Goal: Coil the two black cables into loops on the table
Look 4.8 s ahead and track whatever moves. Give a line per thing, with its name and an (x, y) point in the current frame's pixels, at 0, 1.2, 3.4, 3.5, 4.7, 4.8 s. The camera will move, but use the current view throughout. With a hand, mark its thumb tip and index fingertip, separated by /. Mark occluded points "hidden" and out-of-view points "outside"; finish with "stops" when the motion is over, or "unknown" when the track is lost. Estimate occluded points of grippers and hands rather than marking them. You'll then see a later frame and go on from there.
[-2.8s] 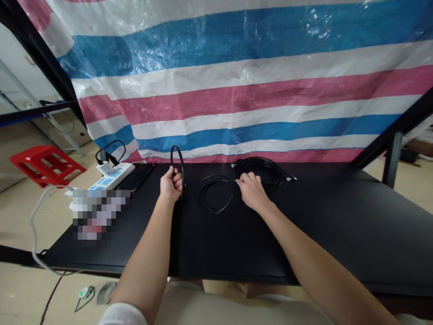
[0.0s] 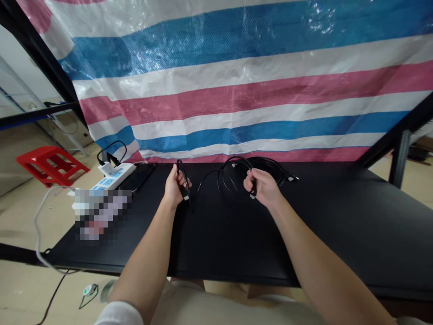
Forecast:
black cable: (222, 177) (233, 176) (218, 176) (218, 176) (208, 176) (207, 176)
left hand: (176, 162)/(175, 179) (199, 167)/(197, 183) (207, 173)/(205, 170) (206, 175)/(205, 169) (206, 186)/(202, 179) (210, 187)/(203, 181)
right hand: (249, 168)/(251, 177) (271, 157)/(258, 181) (230, 180)/(230, 185) (230, 181)/(231, 187) (216, 171)/(217, 170) (216, 171)/(217, 169)

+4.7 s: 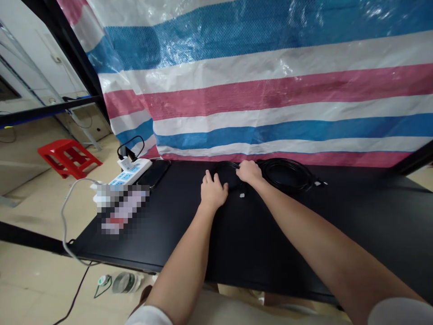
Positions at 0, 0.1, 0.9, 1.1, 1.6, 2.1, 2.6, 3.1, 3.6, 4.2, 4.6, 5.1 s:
black cable: hidden hidden hidden hidden hidden hidden (286, 173) (285, 171) (288, 170) (293, 167) (270, 170) (265, 172)
left hand: (227, 185)/(221, 177) (230, 186)/(223, 180) (235, 190)/(237, 190) (236, 192)/(239, 187) (232, 189)/(235, 187) (232, 185)/(217, 175) (233, 184)/(225, 177) (227, 182)/(228, 178) (232, 180)/(230, 172) (259, 181)/(257, 179) (212, 159)/(215, 178) (225, 165)/(222, 181)
right hand: (236, 170)/(236, 169) (235, 170)/(236, 168) (233, 169)/(231, 166) (233, 170)/(230, 165) (238, 173)/(234, 165) (237, 169)/(235, 167) (265, 163)/(259, 164) (300, 173)/(301, 169) unknown

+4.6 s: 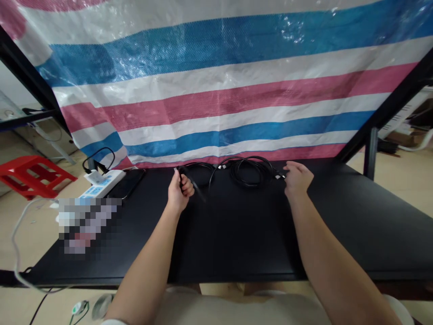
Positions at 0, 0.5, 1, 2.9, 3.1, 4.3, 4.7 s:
black cable: (230, 172) (229, 174) (241, 174) (230, 161) (228, 162) (230, 169) (217, 180)
left hand: (177, 167)/(181, 184) (187, 171)/(187, 187) (185, 169)/(185, 174) (135, 178)/(145, 179) (148, 171)/(161, 176) (207, 182)/(206, 189) (198, 177)/(197, 178)
right hand: (285, 162)/(283, 162) (267, 171)/(270, 167) (288, 159)/(296, 157) (274, 157)/(283, 163) (273, 154)/(274, 164) (241, 171)/(247, 187) (222, 173)/(234, 183)

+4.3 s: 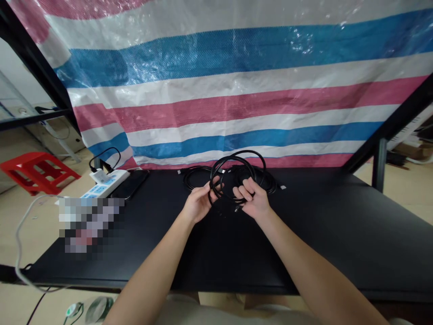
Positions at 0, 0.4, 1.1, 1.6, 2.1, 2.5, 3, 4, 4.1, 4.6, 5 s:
black cable: (237, 173) (223, 184) (233, 197) (227, 196) (220, 202) (221, 203) (224, 199) (217, 198) (218, 197) (216, 194) (218, 188)
left hand: (213, 185)/(211, 192) (203, 180)/(203, 181) (209, 182)/(211, 180) (215, 190)/(209, 186) (214, 186)/(207, 181) (214, 184)/(204, 190) (219, 190)/(212, 190) (205, 189)/(207, 192) (207, 190)/(207, 192) (213, 193)/(199, 200) (210, 176)/(198, 189)
right hand: (248, 177)/(253, 193) (228, 177)/(239, 188) (240, 188)/(241, 185) (233, 188)/(237, 190) (234, 193)/(236, 194) (233, 200)/(233, 196) (230, 186)/(239, 195) (220, 196)/(228, 197) (221, 194)/(229, 196) (222, 191)/(230, 200) (225, 185)/(229, 173)

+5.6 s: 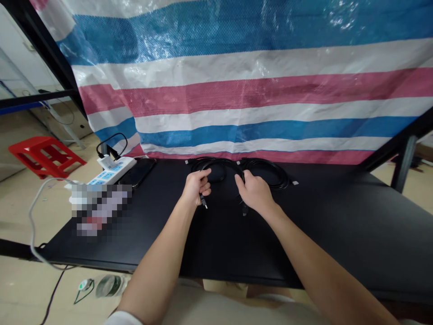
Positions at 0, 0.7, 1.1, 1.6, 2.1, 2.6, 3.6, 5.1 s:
black cable: (223, 178) (206, 167) (205, 168) (204, 170) (205, 168) (208, 167) (212, 167) (212, 167)
left hand: (214, 168)/(199, 177) (196, 171)/(191, 162) (210, 180)/(209, 173) (215, 182)/(215, 178) (212, 182)/(213, 178) (206, 182)/(218, 178) (215, 180)/(219, 173) (235, 188)/(229, 167)
right hand: (233, 176)/(237, 180) (215, 159)/(215, 163) (218, 164)/(219, 162) (219, 160)/(219, 157) (219, 163)/(219, 158) (260, 163)/(258, 163) (279, 173)/(284, 170) (292, 172)/(295, 176)

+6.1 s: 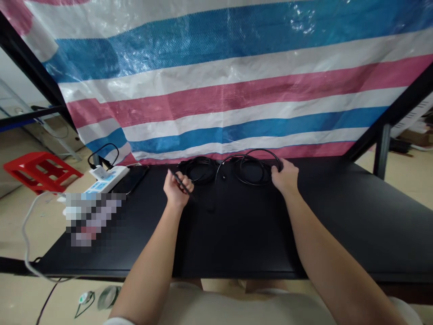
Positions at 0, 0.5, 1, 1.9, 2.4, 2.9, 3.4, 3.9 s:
black cable: (230, 172) (211, 178) (215, 172) (220, 170) (216, 170) (220, 166) (217, 161) (227, 161)
left hand: (168, 165)/(176, 183) (127, 185)/(137, 189) (128, 187)/(135, 189) (145, 171)/(145, 180) (148, 173)/(149, 179) (150, 167)/(150, 179) (156, 167)/(155, 179) (186, 167)/(187, 174)
right hand: (270, 167)/(272, 160) (267, 171)/(267, 170) (283, 162)/(287, 164) (286, 158)/(297, 158) (253, 169)/(271, 161) unknown

